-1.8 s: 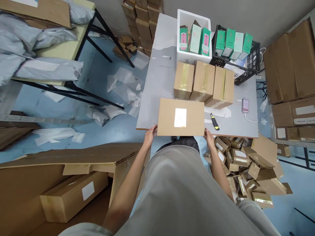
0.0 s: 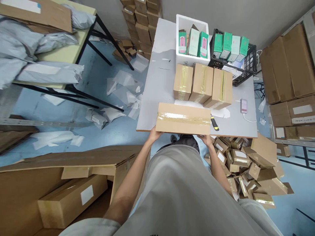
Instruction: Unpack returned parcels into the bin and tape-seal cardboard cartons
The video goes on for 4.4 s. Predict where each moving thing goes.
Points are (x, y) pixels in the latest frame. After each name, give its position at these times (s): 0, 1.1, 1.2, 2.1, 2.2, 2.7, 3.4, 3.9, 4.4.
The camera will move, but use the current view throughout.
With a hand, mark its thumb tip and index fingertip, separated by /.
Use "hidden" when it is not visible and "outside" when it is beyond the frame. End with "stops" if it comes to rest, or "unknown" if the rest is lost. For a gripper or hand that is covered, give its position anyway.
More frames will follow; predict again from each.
long taped cardboard box: (184, 119) (180, 120) (180, 120) (180, 121) (180, 120) (196, 118) (203, 125) (203, 113) (197, 107)
left hand: (166, 130)/(163, 125) (158, 132)/(159, 131) (160, 136)/(160, 133) (158, 123)/(157, 120) (158, 121)/(157, 118) (201, 136)/(198, 119) (217, 150)/(218, 131) (185, 123)/(183, 109) (172, 112)/(168, 108)
right hand: (195, 132)/(198, 131) (202, 133)/(200, 132) (199, 135)/(199, 134) (206, 122)/(204, 121) (205, 122)/(203, 121) (225, 121)/(222, 127) (227, 127)/(222, 131) (231, 120)/(226, 122) (192, 118)/(198, 107)

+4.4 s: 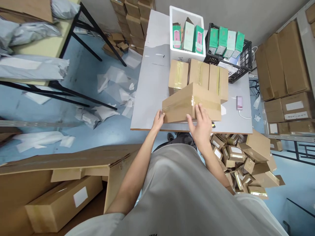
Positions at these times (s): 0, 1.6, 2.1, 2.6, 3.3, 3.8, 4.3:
long taped cardboard box: (192, 104) (163, 102) (178, 110) (177, 110) (177, 110) (179, 110) (179, 108)
yellow and black utility knife: (213, 125) (213, 125) (213, 125) (213, 125) (213, 125) (209, 117) (216, 105)
small taped cardboard carton: (178, 76) (178, 76) (178, 76) (178, 76) (191, 80) stops
medium taped cardboard carton: (199, 74) (199, 74) (199, 74) (199, 74) (210, 78) stops
wide taped cardboard carton: (219, 83) (219, 83) (219, 83) (219, 83) (229, 82) stops
left hand: (167, 110)/(163, 106) (127, 106)/(127, 108) (161, 111)/(159, 114) (164, 87)/(161, 85) (185, 91)/(182, 87) (167, 90)/(162, 82) (164, 111)/(159, 100)
right hand: (188, 116)/(194, 104) (193, 115)/(192, 114) (203, 119)/(203, 116) unknown

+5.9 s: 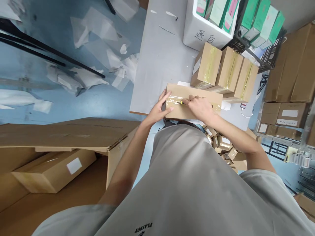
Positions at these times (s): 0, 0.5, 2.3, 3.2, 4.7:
long taped cardboard box: (193, 103) (190, 101) (200, 107) stops
yellow and black utility knife: (184, 102) (227, 107) (241, 114) (207, 117) (237, 112)
right hand: (189, 103)/(185, 104) (227, 109)/(224, 109) (230, 108)/(231, 112) (206, 116)/(204, 111) (235, 111)/(229, 112)

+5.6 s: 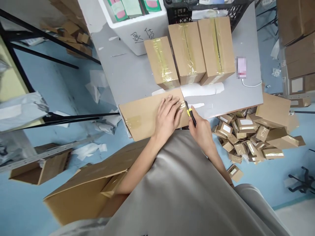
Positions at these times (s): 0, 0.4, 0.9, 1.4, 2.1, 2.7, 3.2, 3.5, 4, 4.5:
long taped cardboard box: (154, 115) (154, 114) (153, 115) (153, 115) (159, 114) (143, 119) (174, 105) (170, 106) stops
yellow and black utility knife: (191, 114) (188, 113) (188, 113) (188, 110) (210, 116) (185, 109) (209, 98) (207, 93) (147, 116) (145, 117)
left hand: (182, 110)/(184, 104) (182, 111)/(183, 104) (181, 111)/(183, 104) (181, 111)/(183, 104) (150, 111)/(137, 99) (96, 122)/(97, 121) (142, 106)/(149, 107) (135, 111)/(138, 104) (144, 127)/(142, 109) (145, 126)/(141, 109)
right hand: (191, 119)/(190, 106) (189, 119)/(189, 106) (189, 119)/(189, 106) (190, 117)/(188, 105) (203, 118)/(205, 116) (177, 102)/(183, 107) (202, 98)/(207, 104) (200, 95)/(205, 94) (147, 120)/(148, 112) (148, 117)/(145, 113)

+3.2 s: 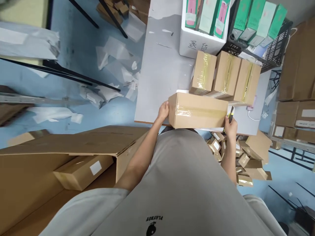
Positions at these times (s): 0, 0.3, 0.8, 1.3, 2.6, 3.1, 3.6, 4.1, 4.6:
long taped cardboard box: (198, 111) (197, 111) (196, 111) (196, 111) (177, 111) (193, 109) (202, 111) (203, 113) (204, 114)
yellow and black utility knife: (230, 117) (232, 113) (181, 111) (179, 111) (222, 120) (233, 118) (234, 115) (188, 122) (182, 121)
left hand: (169, 99)/(171, 102) (167, 102)/(168, 96) (174, 119)/(175, 103) (174, 119)/(175, 103) (157, 114)/(151, 98) (162, 113)/(157, 97) unknown
right hand: (226, 115)/(225, 121) (228, 112)/(228, 113) (182, 114)/(181, 108) (185, 113)/(178, 108) (217, 114)/(219, 121) (225, 114)/(225, 118) (226, 113)/(228, 116) (188, 127)/(186, 119) (181, 126)/(185, 118)

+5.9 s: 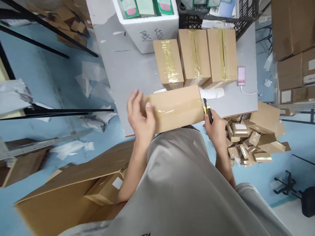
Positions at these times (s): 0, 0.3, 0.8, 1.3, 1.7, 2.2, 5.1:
yellow and black utility knife: (208, 111) (206, 110) (203, 108) (202, 109) (202, 105) (218, 107) hidden
left hand: (151, 104)/(148, 92) (197, 107)/(201, 101) (196, 108)/(199, 101) (195, 108)/(199, 101) (195, 108)/(198, 101) (195, 107)/(198, 101) (139, 111)/(139, 107)
right hand: (206, 115)/(203, 111) (207, 114)/(203, 105) (204, 114)/(201, 104) (204, 115)/(202, 104) (204, 114)/(203, 103) (215, 111)/(216, 102) unknown

